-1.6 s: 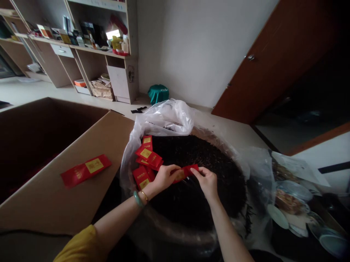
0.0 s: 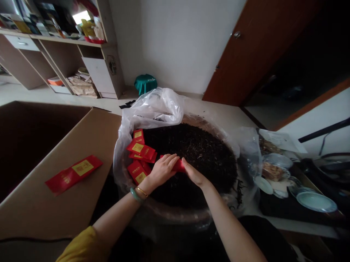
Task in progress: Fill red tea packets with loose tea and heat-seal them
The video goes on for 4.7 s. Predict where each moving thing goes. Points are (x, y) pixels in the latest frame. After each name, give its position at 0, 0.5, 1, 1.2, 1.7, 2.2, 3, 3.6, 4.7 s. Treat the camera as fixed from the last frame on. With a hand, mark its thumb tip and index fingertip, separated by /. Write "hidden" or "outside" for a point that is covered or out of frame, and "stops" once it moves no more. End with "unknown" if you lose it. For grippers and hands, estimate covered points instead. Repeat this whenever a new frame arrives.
red tea packet: (176, 165) (173, 159) (173, 158) (172, 159) (172, 158) (171, 158) (171, 157) (166, 154) (167, 153)
black handheld heat sealer: hidden (188, 170) (187, 162) (186, 156) stops
handful of loose tea leaves: hidden hidden hidden hidden hidden (192, 156) (179, 151) hidden hidden
left hand: (175, 170)/(180, 158) (171, 164)/(172, 154) (171, 164)/(172, 154) (172, 164)/(172, 154) (172, 165)/(172, 153) (172, 164)/(171, 153) (173, 164)/(171, 152) (171, 159)/(166, 150) (170, 159)/(166, 149)
right hand: (182, 158)/(170, 162) (197, 149)/(185, 161) unknown

